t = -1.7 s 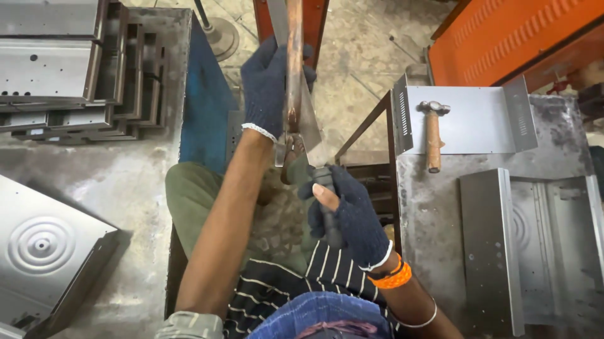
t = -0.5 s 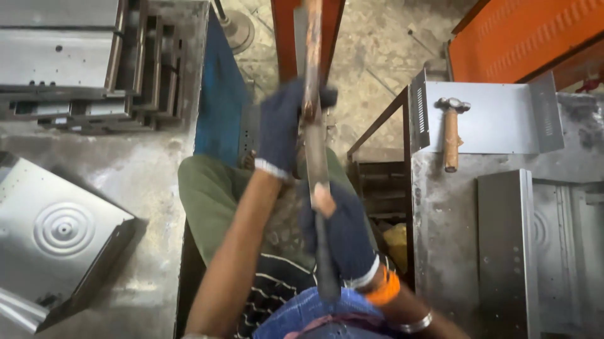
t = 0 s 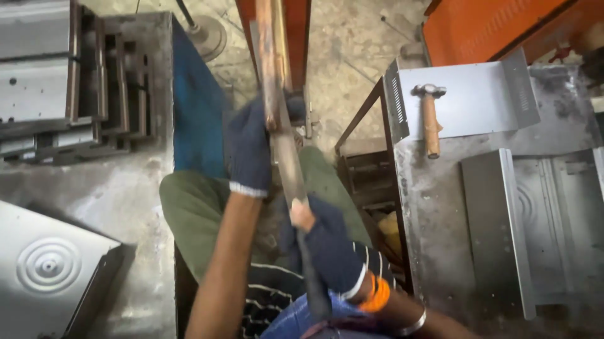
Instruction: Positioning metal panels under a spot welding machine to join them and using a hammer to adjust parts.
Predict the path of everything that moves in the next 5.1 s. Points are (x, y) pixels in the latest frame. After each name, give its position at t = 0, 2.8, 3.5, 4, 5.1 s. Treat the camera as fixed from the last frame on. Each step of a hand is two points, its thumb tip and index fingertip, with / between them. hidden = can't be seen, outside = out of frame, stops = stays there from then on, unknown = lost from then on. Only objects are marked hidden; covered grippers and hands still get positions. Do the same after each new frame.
flat metal file with black handle: (290, 174) (408, 153) stops
steel chassis panel with embossed rings and vented flanges: (42, 273) hidden (167, 231) (307, 111) (293, 85)
right hand: (297, 199)/(289, 225) (195, 254)/(172, 214) (225, 284)/(216, 245) (404, 204)/(398, 161) (313, 186)/(305, 182)

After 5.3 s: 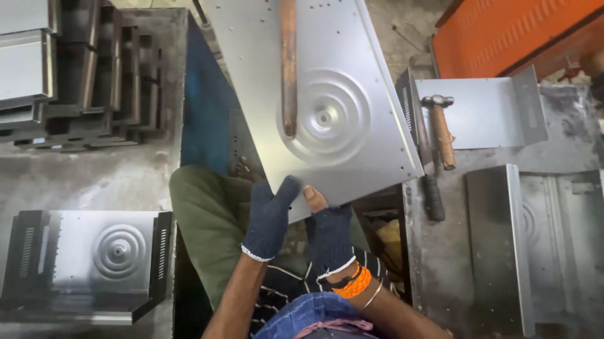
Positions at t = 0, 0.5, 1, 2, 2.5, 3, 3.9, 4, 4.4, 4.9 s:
steel chassis panel with embossed rings and vented flanges: (311, 89) (304, 90) (304, 87) (302, 95) (306, 95) (305, 98) (307, 96) (306, 96) (316, 96) (341, 54)
narrow steel side panel with holes: (24, 68) (24, 68) outside (216, 145) (228, 129) (233, 123) (238, 128) (236, 127) (242, 120) (259, 71)
left hand: (294, 183)/(299, 184) (119, 106)/(107, 103) (56, 83)/(36, 81) (257, 181)/(268, 183) (256, 170)/(267, 176) (251, 154)/(270, 144) (280, 171)/(262, 137) (278, 170)/(264, 136) (262, 167)/(244, 120) (272, 102)/(254, 55)
right hand: (308, 191)/(308, 185) (310, 191)/(311, 180) (306, 200)/(302, 186) (313, 191)/(310, 182) (317, 203)/(313, 186) (311, 202)/(309, 179) (342, 184)/(327, 171) (388, 175)/(352, 154) (411, 150)/(372, 133) (411, 135)/(380, 123)

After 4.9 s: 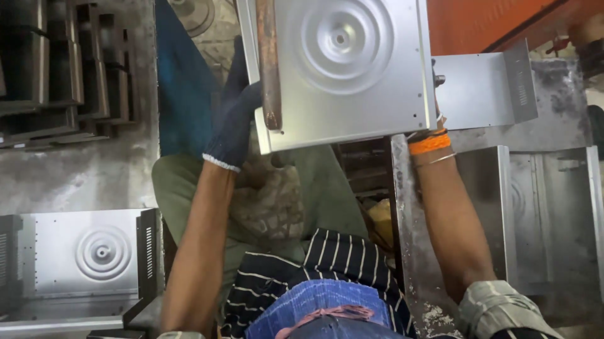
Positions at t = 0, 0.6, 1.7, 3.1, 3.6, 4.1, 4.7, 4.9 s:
ball-peen hammer with wooden handle: (439, 94) (439, 94) (439, 94) (439, 94) (441, 101) (446, 149) (423, 220) (434, 200)
steel chassis panel with embossed rings and vented flanges: (338, 38) (344, 36) (271, 62) (262, 67) (260, 60) (265, 62) (269, 65) (277, 67)
narrow steel side panel with holes: (251, 57) (258, 55) (214, 110) (231, 137) (233, 140) (240, 144) (245, 147) (250, 146)
left hand: (266, 91)/(245, 40) (271, 77)/(252, 29) (278, 142)/(259, 117) (295, 153)/(299, 139) (296, 147)/(298, 135) (300, 144)/(300, 130) (301, 149)/(300, 139) (304, 150)/(302, 138)
right hand: (411, 122)/(379, 111) (399, 110)/(370, 100) (395, 42)/(388, 46) (361, 122)/(354, 102) (430, 118)/(445, 111) (437, 149)/(428, 148) (372, 238)/(383, 215) (382, 219)/(383, 197)

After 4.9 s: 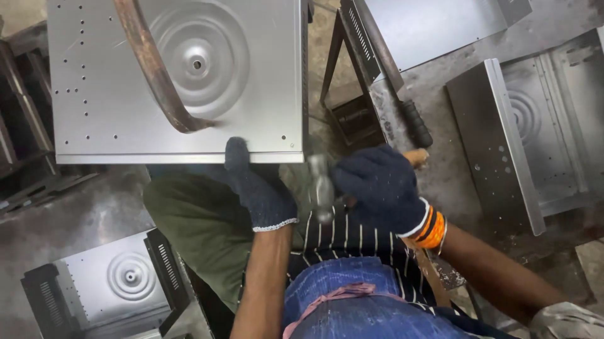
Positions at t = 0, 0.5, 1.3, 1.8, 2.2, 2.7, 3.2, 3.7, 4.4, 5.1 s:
ball-peen hammer with wooden handle: (363, 179) (350, 199) (348, 186) (355, 182) (390, 113) (398, 60) (349, 126) stops
steel chassis panel with embossed rings and vented flanges: (176, 64) (174, 62) (170, 70) (167, 68) (166, 68) (160, 65) (173, 80) (199, 61) (283, 21) (291, 14)
narrow steel side panel with holes: (179, 159) (176, 159) (182, 158) (178, 159) (176, 157) (169, 156) (197, 165) (245, 150) (321, 119) (332, 108)
left hand: (240, 146)/(240, 132) (236, 147)/(236, 134) (233, 138)/(229, 122) (236, 140)/(230, 129) (242, 142)/(219, 134) (242, 138)/(194, 141) (147, 180)/(122, 180) (85, 165)/(77, 141) (170, 115)/(144, 77) (175, 127)/(142, 88)
right hand: (341, 199)/(333, 177) (333, 212)/(321, 197) (349, 166)/(345, 165) (360, 168)/(351, 164) (377, 86)/(377, 78) (347, 43)/(347, 43) (284, 69)/(274, 65) (332, 33)/(320, 40) outside outside

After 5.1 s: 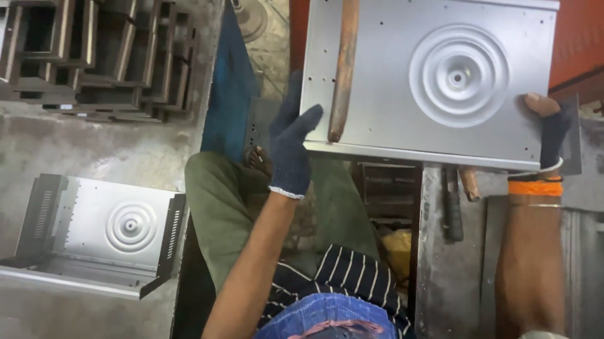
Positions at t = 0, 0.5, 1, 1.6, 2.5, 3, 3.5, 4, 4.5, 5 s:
steel chassis panel with embossed rings and vented flanges: (427, 77) (432, 67) (443, 70) (400, 76) (342, 74) (311, 65) (290, 63) (319, 74) (389, 91) (382, 116)
narrow steel side panel with holes: (420, 158) (432, 147) (442, 153) (397, 157) (332, 153) (305, 145) (278, 140) (302, 149) (305, 141) (307, 134)
left hand: (314, 114)/(299, 75) (356, 152)/(307, 79) (365, 162)/(316, 87) (321, 162)/(292, 117) (272, 151)/(226, 89) (240, 156)/(200, 98) (183, 113)/(181, 79) (211, 117)/(202, 97) (287, 104)/(294, 98) (323, 102)/(314, 97)
right hand: (581, 122)/(563, 108) (510, 142)/(500, 134) (516, 114)/(507, 111) (509, 95)/(500, 92) (447, 94)/(430, 94) (416, 85)/(397, 75) (387, 87)/(373, 71) (416, 96)/(405, 85) (433, 143)/(437, 123) (395, 132)/(373, 120)

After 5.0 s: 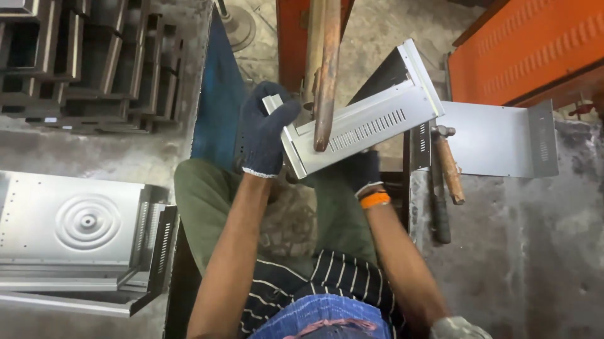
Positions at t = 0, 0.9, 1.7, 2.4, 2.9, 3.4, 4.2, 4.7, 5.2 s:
steel chassis panel with embossed rings and vented flanges: (359, 122) (374, 147) (377, 144) (377, 130) (380, 131) (382, 136) (340, 196) (254, 171) (251, 122)
narrow steel side panel with holes: (286, 141) (302, 154) (307, 150) (308, 132) (307, 131) (309, 141) (339, 186) (331, 193) (323, 154)
left hand: (295, 111)/(287, 105) (297, 92)/(307, 108) (304, 89)/(313, 100) (308, 69)/(316, 90) (305, 68)/(314, 86) (304, 83)/(309, 97) (217, 184)/(227, 187) (298, 150)/(276, 158) (291, 91)/(273, 109)
right hand: (375, 137)/(354, 126) (349, 113)/(377, 133) (353, 111)/(380, 131) (355, 97)/(382, 119) (353, 96)/(381, 116) (353, 109)/(380, 126) (462, 160)/(431, 150) (358, 141)/(338, 129) (340, 92)/(337, 113)

